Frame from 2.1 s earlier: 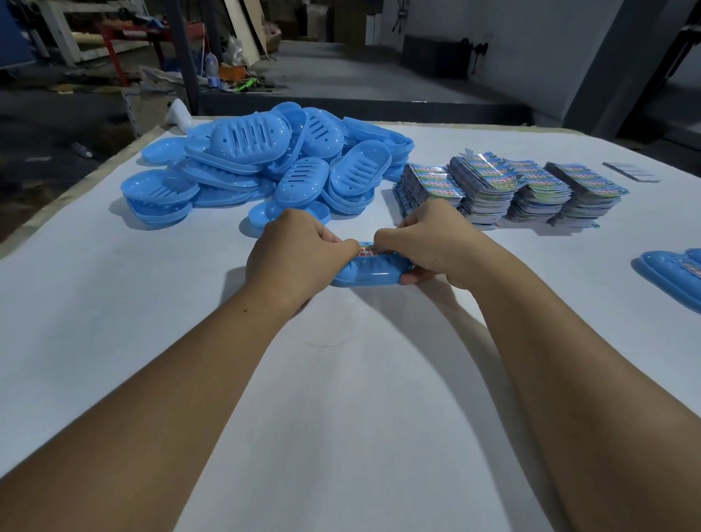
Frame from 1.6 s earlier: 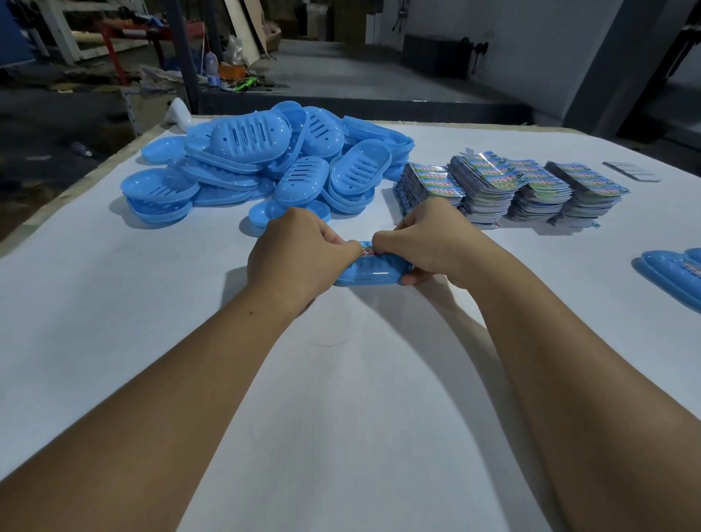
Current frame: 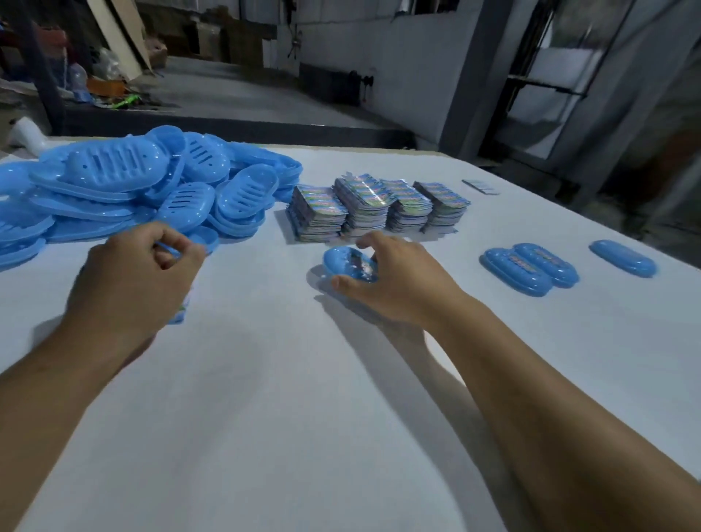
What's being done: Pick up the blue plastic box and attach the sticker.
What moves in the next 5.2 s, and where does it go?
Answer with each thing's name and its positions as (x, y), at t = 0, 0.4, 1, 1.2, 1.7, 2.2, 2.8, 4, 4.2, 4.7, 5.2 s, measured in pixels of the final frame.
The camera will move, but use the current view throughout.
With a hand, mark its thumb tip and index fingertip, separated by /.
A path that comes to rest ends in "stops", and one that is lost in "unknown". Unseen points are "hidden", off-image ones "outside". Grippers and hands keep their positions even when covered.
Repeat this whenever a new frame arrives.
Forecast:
blue plastic soap box: (356, 265) (493, 276) (465, 262) stops
blue plastic soap box: (195, 240) (195, 240) (195, 240) (195, 240) (195, 240) (193, 231) (252, 274) (240, 289) stops
mostly used white sticker sheet: (179, 313) (179, 313) (179, 313) (179, 313) (179, 313) (179, 313) hidden (165, 302) (166, 301) (155, 234) (195, 200)
small colorful sticker label: hidden hidden hidden (165, 317) (165, 317) (165, 317) hidden (161, 327) (162, 328) (171, 271) (208, 235)
right hand: (329, 280)/(358, 248) (464, 279)/(486, 267) (460, 240)/(476, 234) (333, 263)/(343, 265) (219, 255)/(208, 229) (216, 224)/(206, 221) (287, 242)/(271, 258) (274, 225)/(271, 241) (263, 224)/(262, 242) (181, 258)/(186, 245) (208, 234)/(214, 217)

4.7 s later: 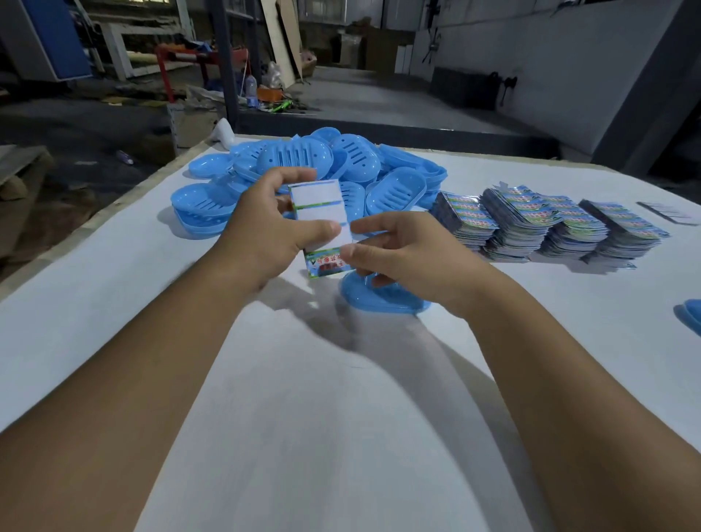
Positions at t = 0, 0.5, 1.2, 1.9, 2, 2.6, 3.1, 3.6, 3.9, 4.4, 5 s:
mostly used white sticker sheet: (322, 227) (361, 200) (357, 207) (340, 231) (333, 229) hidden hidden (326, 283) (326, 283) hidden hidden
small colorful sticker label: (328, 262) (364, 233) (358, 239) (367, 245) (369, 245) (365, 244) (370, 247) (363, 246) (374, 248) (382, 255) (390, 276)
left hand: (338, 235)/(317, 180) (334, 227)/(341, 246) (347, 225)/(355, 237) (309, 238)/(300, 260) (301, 239)/(284, 261) (371, 239)/(364, 252) (371, 244)/(364, 253) (370, 240)/(350, 255) (364, 246)/(349, 262) (371, 254)/(354, 266) (389, 271)/(369, 279)
right hand: (342, 252)/(344, 241) (366, 232)/(372, 217) (359, 229)/(362, 250) (379, 242)/(382, 257) (381, 243)/(385, 254) (370, 239)/(379, 255) (370, 239)/(383, 257) (368, 232)/(367, 254) (384, 242)/(398, 260) (396, 251)/(406, 266) (398, 274)/(421, 279)

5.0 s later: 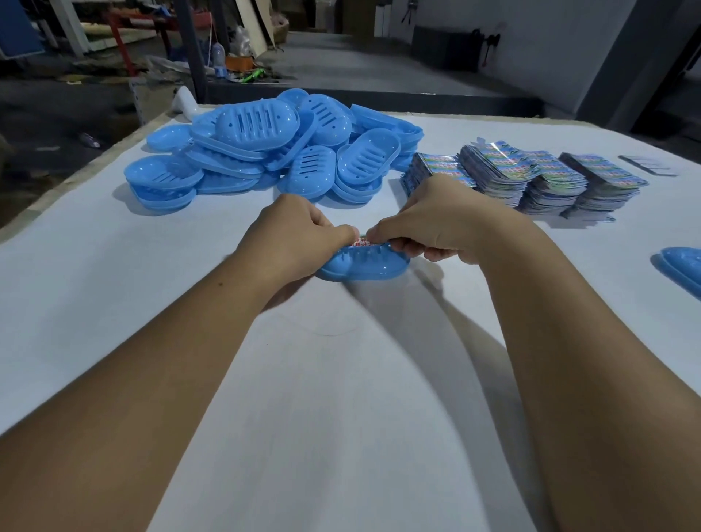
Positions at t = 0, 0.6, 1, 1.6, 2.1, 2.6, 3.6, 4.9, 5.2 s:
blue plastic soap box: (364, 261) (363, 260) (363, 261) (362, 262) (359, 258) (357, 254) outside hidden hidden
small colorful sticker label: (363, 240) (361, 243) (361, 243) (361, 243) (360, 245) (360, 240) outside hidden hidden
left hand: (361, 236)/(342, 246) (353, 233)/(331, 251) (354, 236)/(329, 254) (357, 233)/(329, 244) (350, 228)/(334, 229) (331, 209)/(326, 212) (329, 237)/(320, 229) (280, 140)/(237, 93) (289, 154)/(266, 94)
right hand: (370, 237)/(394, 242) (369, 242)/(390, 246) (367, 245)/(390, 251) (362, 242)/(390, 249) (367, 215)/(402, 235) (337, 277)/(346, 224) (674, 269)/outside (323, 239)/(334, 246) (327, 234)/(330, 230)

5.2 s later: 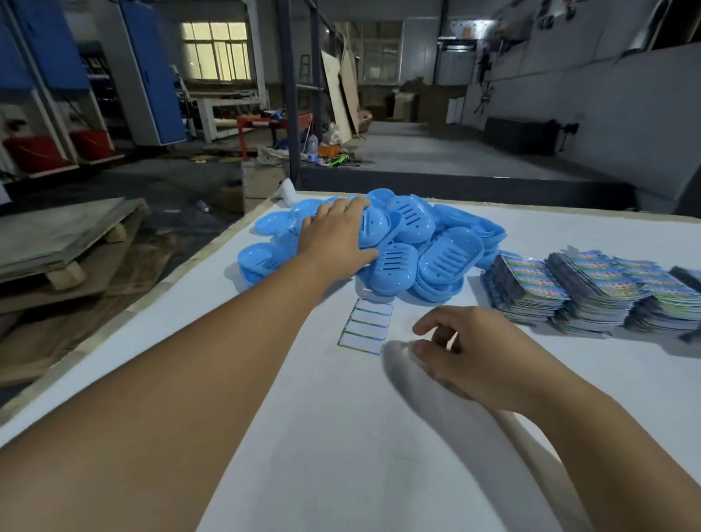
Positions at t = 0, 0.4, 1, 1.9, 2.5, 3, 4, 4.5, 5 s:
blue plastic soap box: (353, 225) (392, 215) (455, 377) (452, 383) stops
colorful sticker sheet: hidden hidden (535, 275) (428, 304) (460, 322) (453, 328) (452, 346) (454, 345) (446, 328)
small colorful sticker label: hidden hidden hidden hidden (450, 282) (446, 288) (436, 297) (436, 296) (447, 291)
left hand: (378, 252)/(364, 201) (422, 242)/(397, 186) (503, 420)/(479, 341) (406, 271)/(419, 309) (418, 290)/(427, 307) (420, 287)/(428, 310) (427, 293)/(438, 306) (427, 294)/(433, 309) (412, 290)/(418, 309)
right hand: (414, 340)/(416, 334) (454, 309)/(457, 317) (552, 318)/(539, 320) (439, 306)/(438, 303) (467, 272)/(478, 251) (453, 281)/(464, 287) (444, 299)/(443, 324) (446, 296)/(451, 320) (455, 288)/(453, 313)

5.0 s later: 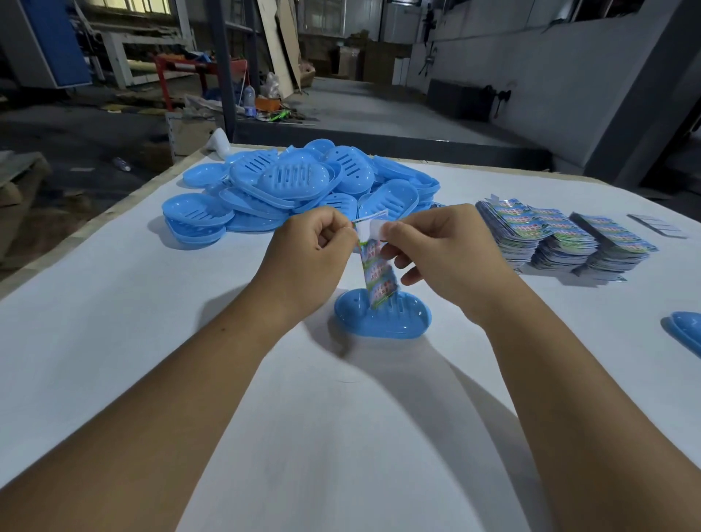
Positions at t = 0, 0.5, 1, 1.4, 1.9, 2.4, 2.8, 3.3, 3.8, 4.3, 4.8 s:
colorful sticker sheet: (376, 263) (312, 283) (304, 318) stops
small colorful sticker label: (378, 229) (391, 237) (374, 254) (376, 260) (370, 249) (380, 261) (384, 288) (381, 297) stops
left hand: (345, 230)/(350, 248) (284, 239)/(284, 258) (368, 241)/(362, 258) (379, 248)/(376, 260) (378, 240)/(371, 251) (367, 250)/(346, 257) (374, 274)/(347, 287) (369, 287)/(346, 298) (369, 290)/(357, 300) (366, 290)/(354, 300) (380, 294)/(354, 302)
right hand: (385, 226)/(383, 250) (404, 235)/(403, 247) (383, 249)/(397, 266) (383, 250)/(399, 267) (375, 237)/(373, 261) (395, 256)/(404, 274) (394, 284)/(414, 298) (395, 300)/(427, 310) (396, 304)/(424, 312) (397, 304)/(420, 312) (380, 299)/(422, 313)

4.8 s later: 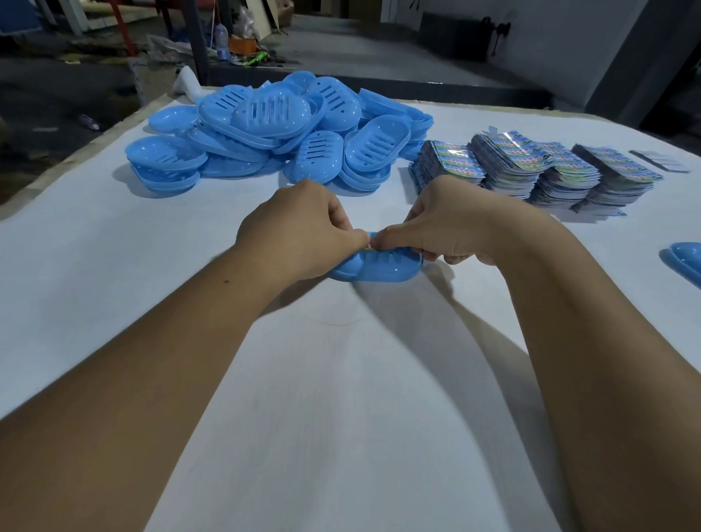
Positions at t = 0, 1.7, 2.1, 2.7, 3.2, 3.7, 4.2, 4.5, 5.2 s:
blue plastic soap box: (373, 260) (686, 272) outside hidden hidden hidden hidden hidden hidden
blue plastic soap box: (318, 157) (318, 157) (318, 157) (318, 157) (318, 157) (331, 149) (376, 223) (370, 243) (365, 252)
colorful sticker sheet: (290, 264) (290, 264) (290, 264) (290, 264) (290, 264) (290, 264) (287, 261) (285, 259) (280, 254)
small colorful sticker label: (371, 241) outside hidden hidden hidden hidden hidden hidden hidden
right hand: (369, 239)/(414, 253) (660, 274)/(686, 263) (688, 252)/outside (357, 224)/(369, 231) (326, 189)/(328, 134) (366, 163)/(339, 131) (393, 245)/(382, 205) (380, 268)/(375, 225) (387, 236)/(379, 213)

